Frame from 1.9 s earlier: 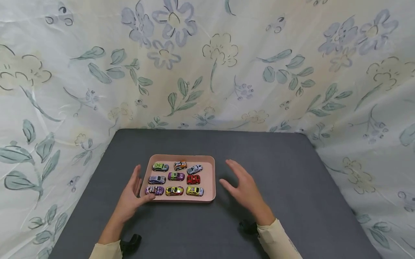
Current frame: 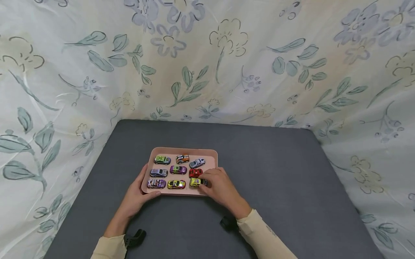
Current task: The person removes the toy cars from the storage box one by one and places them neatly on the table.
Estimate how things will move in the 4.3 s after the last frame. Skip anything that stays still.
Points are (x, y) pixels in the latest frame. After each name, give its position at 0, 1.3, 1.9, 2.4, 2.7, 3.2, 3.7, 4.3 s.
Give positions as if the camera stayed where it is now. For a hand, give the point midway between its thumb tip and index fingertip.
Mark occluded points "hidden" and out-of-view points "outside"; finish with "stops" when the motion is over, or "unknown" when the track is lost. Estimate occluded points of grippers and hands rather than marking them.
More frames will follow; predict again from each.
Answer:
yellow-green and white toy car: (198, 183) (224, 177) (231, 183) stops
right hand: (200, 184) (226, 179) (233, 184) (232, 186) (231, 187) (230, 176) (213, 170) (200, 171)

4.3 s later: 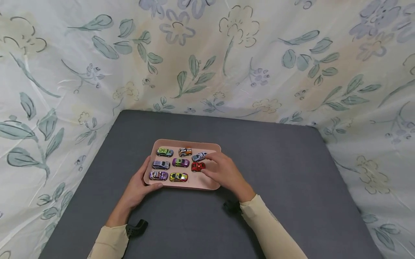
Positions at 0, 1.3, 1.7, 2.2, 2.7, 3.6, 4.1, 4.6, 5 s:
red toy car: (198, 167) (198, 167) (198, 166) (224, 157) (232, 163) (232, 166) (230, 167) (230, 167) hidden
right hand: (203, 166) (200, 167) (202, 165) (226, 158) (235, 163) (235, 167) (234, 162) (229, 157) (222, 154)

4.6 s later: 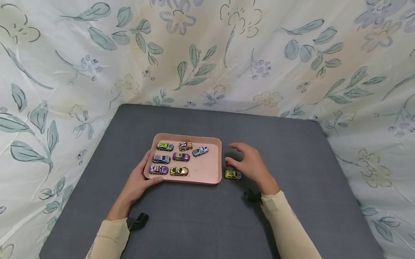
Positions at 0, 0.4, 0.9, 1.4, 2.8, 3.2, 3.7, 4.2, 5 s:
light blue toy car: (200, 151) (200, 151) (200, 151) (200, 151) (200, 151) (201, 151) (200, 151) (204, 148) (221, 145)
right hand: (229, 153) (222, 149) (212, 148) (205, 149) (202, 151) (202, 151) (202, 151) (206, 149) (223, 146)

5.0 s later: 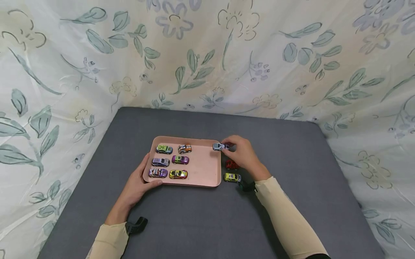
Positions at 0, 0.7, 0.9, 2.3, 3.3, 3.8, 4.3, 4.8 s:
light blue toy car: (221, 147) (232, 149) (231, 152) (232, 155) stops
right hand: (223, 147) (234, 150) (234, 153) (231, 151) (194, 162) (186, 166) (184, 166) (180, 171)

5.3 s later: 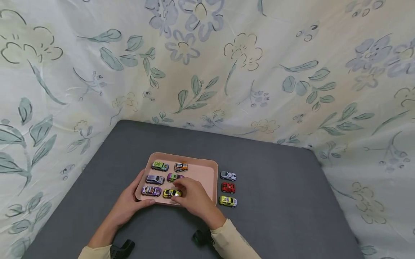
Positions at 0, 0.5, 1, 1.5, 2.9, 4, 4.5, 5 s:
yellow toy car with black windows: (172, 194) (172, 193) (173, 192) (174, 191) (206, 184) (239, 189) (245, 193) (248, 200)
right hand: (172, 193) (172, 194) (173, 194) (175, 191) (208, 186) (240, 191) (247, 196) (251, 202)

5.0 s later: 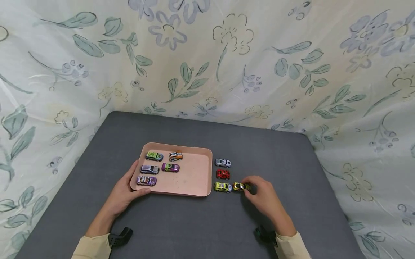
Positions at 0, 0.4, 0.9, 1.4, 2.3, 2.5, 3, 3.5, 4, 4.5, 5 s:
right hand: (245, 189) (246, 191) (246, 191) (247, 191) (244, 179) (238, 176) (222, 169) (207, 162) (193, 162) (185, 161) (177, 161)

